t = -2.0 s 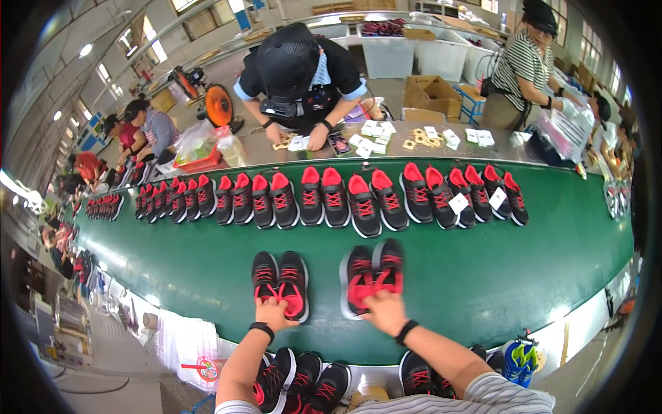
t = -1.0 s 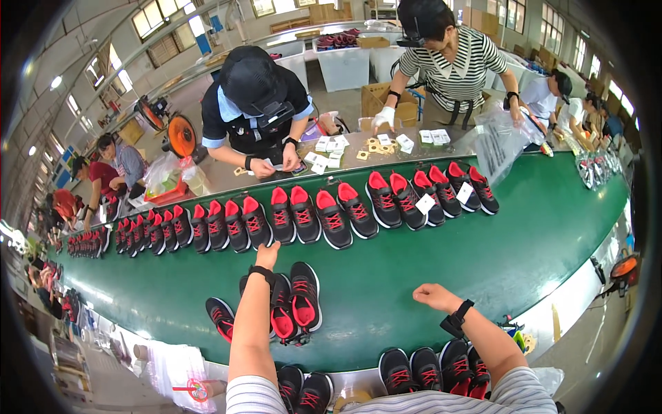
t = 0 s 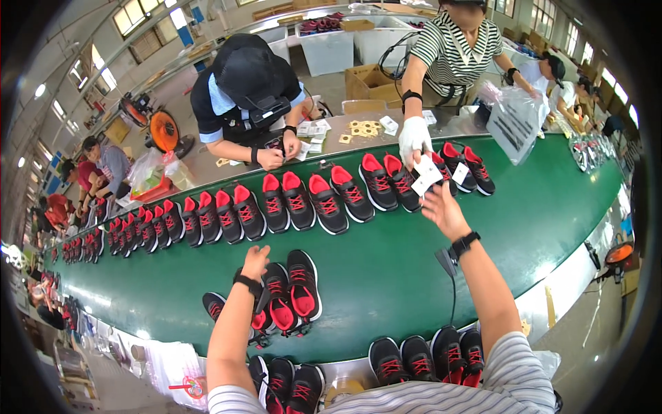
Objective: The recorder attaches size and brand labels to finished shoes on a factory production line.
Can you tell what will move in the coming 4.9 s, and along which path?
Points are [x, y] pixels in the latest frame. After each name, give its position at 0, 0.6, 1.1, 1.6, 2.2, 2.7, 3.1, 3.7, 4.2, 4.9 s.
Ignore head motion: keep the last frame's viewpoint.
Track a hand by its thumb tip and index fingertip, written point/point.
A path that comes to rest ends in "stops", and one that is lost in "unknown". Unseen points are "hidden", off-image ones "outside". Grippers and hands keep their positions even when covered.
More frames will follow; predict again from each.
white barcode tag: [427, 171] [395, 380] [377, 400] [333, 357] [342, 366] [334, 358] [328, 387] [326, 384] [311, 396] [387, 392]
left hand: [269, 245]/[258, 248] [389, 385]/[399, 382] [379, 410]/[384, 404] [322, 359]/[325, 350] [329, 365]/[325, 360] [326, 361]/[321, 359] [325, 391]/[325, 390] [320, 388]/[321, 387] [300, 395]/[304, 391] [353, 389]/[355, 375]
right hand: [444, 184]/[430, 190] [392, 378]/[383, 371] [385, 391]/[386, 387] [514, 311]/[514, 309] [513, 329]/[512, 328] [410, 386]/[408, 384] [342, 401]/[347, 398] [348, 390]/[348, 393] [494, 320]/[490, 325] [507, 341]/[509, 346]

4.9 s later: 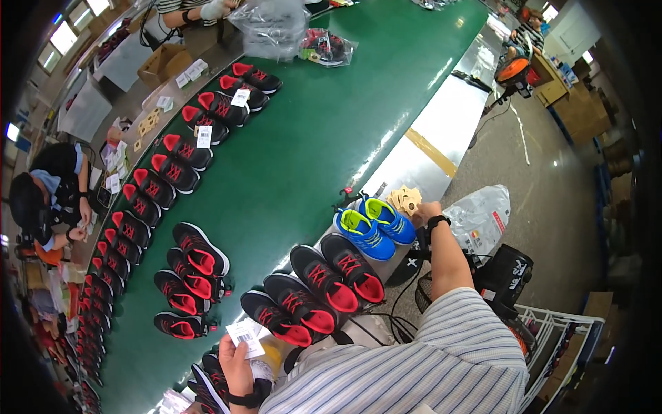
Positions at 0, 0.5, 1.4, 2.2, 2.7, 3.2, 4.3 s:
white barcode tag: [246, 339] [254, 339] [220, 359] [213, 356] [213, 350] [219, 312] hidden
tan cardboard brand tag: [411, 203] [420, 201] [219, 340] [215, 339] hidden hidden hidden
left hand: [244, 345]/[235, 333] [249, 343]/[247, 335] [220, 351]/[210, 345] [217, 350]/[212, 346] [217, 353]/[211, 348] [210, 301]/[207, 298] [190, 231]/[192, 232]
right hand: [413, 207]/[420, 211] [423, 199]/[427, 201] [226, 349]/[219, 347] [213, 349]/[210, 351] [214, 343]/[210, 336] [208, 296]/[217, 296] [192, 224]/[190, 223]

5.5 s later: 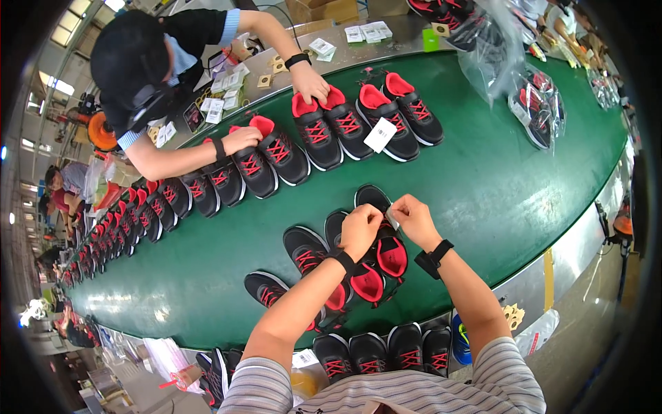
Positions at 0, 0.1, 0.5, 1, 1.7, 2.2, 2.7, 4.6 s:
pair of black and red sneakers: [376, 257] [376, 257] [376, 257] [376, 257] [376, 257] [376, 257] [376, 257] [323, 185]
white barcode tag: [393, 219] [392, 218] [389, 206] [391, 205] [396, 203] [398, 208] [394, 211] [355, 226]
left hand: [379, 215]/[377, 213] [374, 209]/[377, 210] [379, 218]/[381, 215] [379, 224]/[380, 222] [379, 223]/[379, 222] [375, 226]/[374, 225] [376, 225]/[376, 224] [242, 368]/[241, 366]
right hand: [394, 213]/[396, 210] [394, 214]/[393, 210] [393, 216]/[390, 209] [387, 216]/[391, 213] [387, 216]/[390, 214] [405, 213]/[403, 208] [395, 213]/[394, 211] [306, 200]/[311, 186]

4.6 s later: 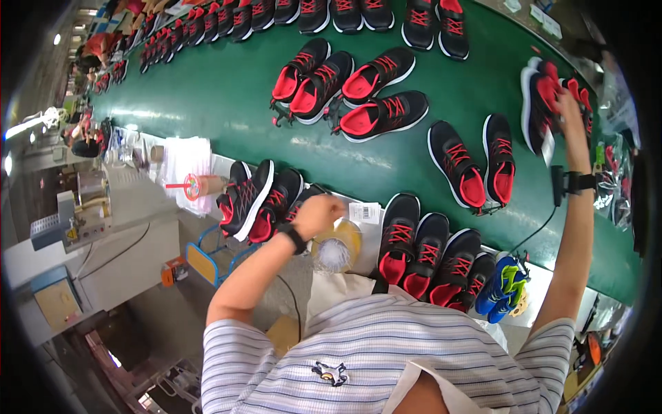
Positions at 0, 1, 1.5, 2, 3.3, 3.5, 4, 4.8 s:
pair of black and red sneakers: [542, 103] [556, 108] stops
white barcode tag: [547, 147] [541, 118] stops
white barcode tag: [363, 212] [347, 204] [394, 249] [314, 293] [324, 254] [341, 277] [403, 292] [539, 205]
tan cardboard brand tag: hidden [506, 310] [496, 295] [314, 275] [332, 237] [343, 252] hidden hidden
left hand: [341, 215]/[336, 212] [340, 195]/[339, 196] [379, 231]/[381, 230] [313, 288]/[315, 285] [322, 254]/[323, 247] [343, 264]/[334, 263] [392, 284]/[391, 278] [536, 230]/[533, 223]
right hand: [565, 108]/[554, 100] [505, 318]/[507, 322] [503, 296]/[504, 295] [352, 275]/[349, 274] [394, 223]/[389, 220] [364, 286]/[366, 281] [417, 286]/[422, 292] [536, 239]/[535, 235]

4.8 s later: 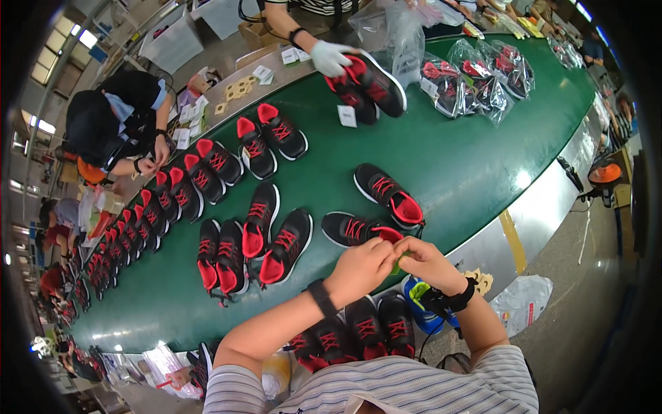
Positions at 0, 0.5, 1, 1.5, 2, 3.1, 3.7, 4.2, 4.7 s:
pair of black and red sneakers: [376, 212] [376, 212] [385, 220] [387, 225] stops
white barcode tag: [395, 228] [419, 166] hidden hidden hidden [382, 185] [383, 183] [384, 182] [379, 185]
left hand: [391, 257]/[385, 256] [390, 193]/[386, 191] [378, 194]/[372, 192] [377, 200]/[374, 199] [374, 183]/[376, 187] [370, 195]/[369, 194] [367, 197]/[366, 195] [367, 197]/[365, 193] [366, 202]/[363, 193]
right hand: [397, 263]/[396, 260] [404, 180]/[403, 181] [385, 193]/[384, 193] [381, 193]/[377, 182] [388, 183]/[385, 178] [380, 191]/[376, 184] [378, 194]/[375, 188] [377, 196]/[373, 190] [371, 207]/[370, 199]

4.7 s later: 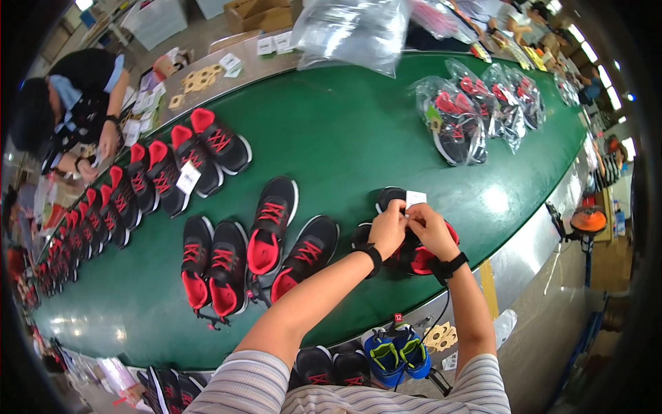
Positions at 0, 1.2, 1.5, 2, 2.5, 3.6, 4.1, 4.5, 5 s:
pair of black and red sneakers: [213, 265] [210, 272] [147, 317] [141, 343] stops
pair of black and red sneakers: [289, 242] [299, 240] [185, 290] [164, 326] stops
white barcode tag: [416, 200] [380, 178] [380, 178] [380, 178] [380, 178] hidden hidden hidden hidden
white barcode tag: hidden [216, 380] [216, 380] [216, 377] [216, 374] outside outside outside outside
tan cardboard brand tag: hidden hidden hidden hidden [443, 335] outside outside outside outside
left hand: [405, 218]/[404, 207] [237, 317]/[225, 297] [183, 344]/[169, 329] [222, 372]/[219, 359] [213, 369]/[211, 366] outside outside outside outside
right hand: [411, 225]/[411, 215] [266, 274]/[289, 252] [192, 324]/[196, 306] [423, 336]/[418, 324] [436, 344]/[450, 338] outside/[334, 411] outside outside outside

